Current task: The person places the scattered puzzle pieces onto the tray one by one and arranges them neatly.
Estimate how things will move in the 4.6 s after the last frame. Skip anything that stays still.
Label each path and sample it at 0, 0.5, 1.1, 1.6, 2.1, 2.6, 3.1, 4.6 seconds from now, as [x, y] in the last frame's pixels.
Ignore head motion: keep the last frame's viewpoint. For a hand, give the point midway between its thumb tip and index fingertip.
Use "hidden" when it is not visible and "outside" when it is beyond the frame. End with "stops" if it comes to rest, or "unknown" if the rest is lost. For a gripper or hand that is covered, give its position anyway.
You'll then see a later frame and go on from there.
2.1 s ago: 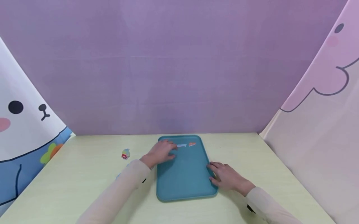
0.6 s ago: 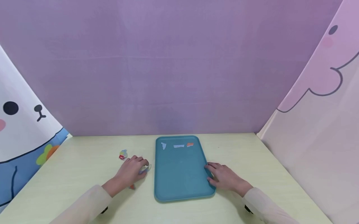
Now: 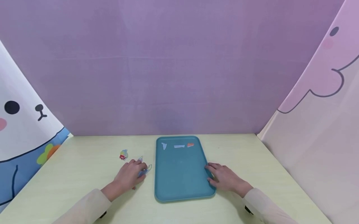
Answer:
curved light blue puzzle piece: [145, 171] [145, 171] [146, 170] [146, 165] [156, 162] [163, 160] [165, 156] [165, 155]
left hand: [144, 172] [144, 173] [144, 172] [145, 166] [155, 164] [162, 161] [163, 157] [163, 156]

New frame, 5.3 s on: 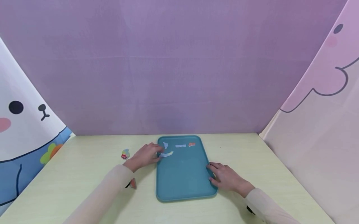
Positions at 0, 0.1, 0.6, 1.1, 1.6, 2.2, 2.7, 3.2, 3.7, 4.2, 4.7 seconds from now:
orange-red puzzle piece: [133, 184] [133, 184] [133, 184] [133, 184] [133, 184] [132, 183] [132, 183] [132, 183] [134, 181] [138, 173] [150, 165]
left hand: [160, 157] [159, 158] [148, 167] [140, 173] [133, 180] [133, 183] [133, 183] [132, 185] [133, 183] [137, 173] [150, 166]

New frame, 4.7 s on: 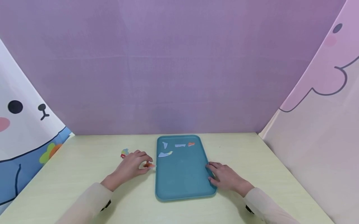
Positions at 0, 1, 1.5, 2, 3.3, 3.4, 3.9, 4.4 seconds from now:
orange-red puzzle piece: [149, 165] [174, 156] [179, 152] [182, 149] [183, 150] stops
left hand: [149, 166] [173, 157] [178, 151] [182, 148] [181, 149] stops

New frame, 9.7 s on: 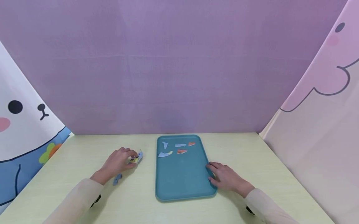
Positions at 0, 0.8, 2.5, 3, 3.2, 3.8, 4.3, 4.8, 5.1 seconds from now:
long blue and yellow puzzle piece: [136, 159] [148, 159] [189, 151] [193, 152] stops
left hand: [135, 162] [147, 161] [188, 154] [193, 153] stops

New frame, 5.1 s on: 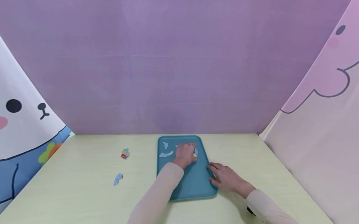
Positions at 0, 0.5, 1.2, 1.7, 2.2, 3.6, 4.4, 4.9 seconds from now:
left hand: [195, 151] [195, 152] [189, 150] [179, 152] [171, 156] [136, 158] [124, 154] [125, 154]

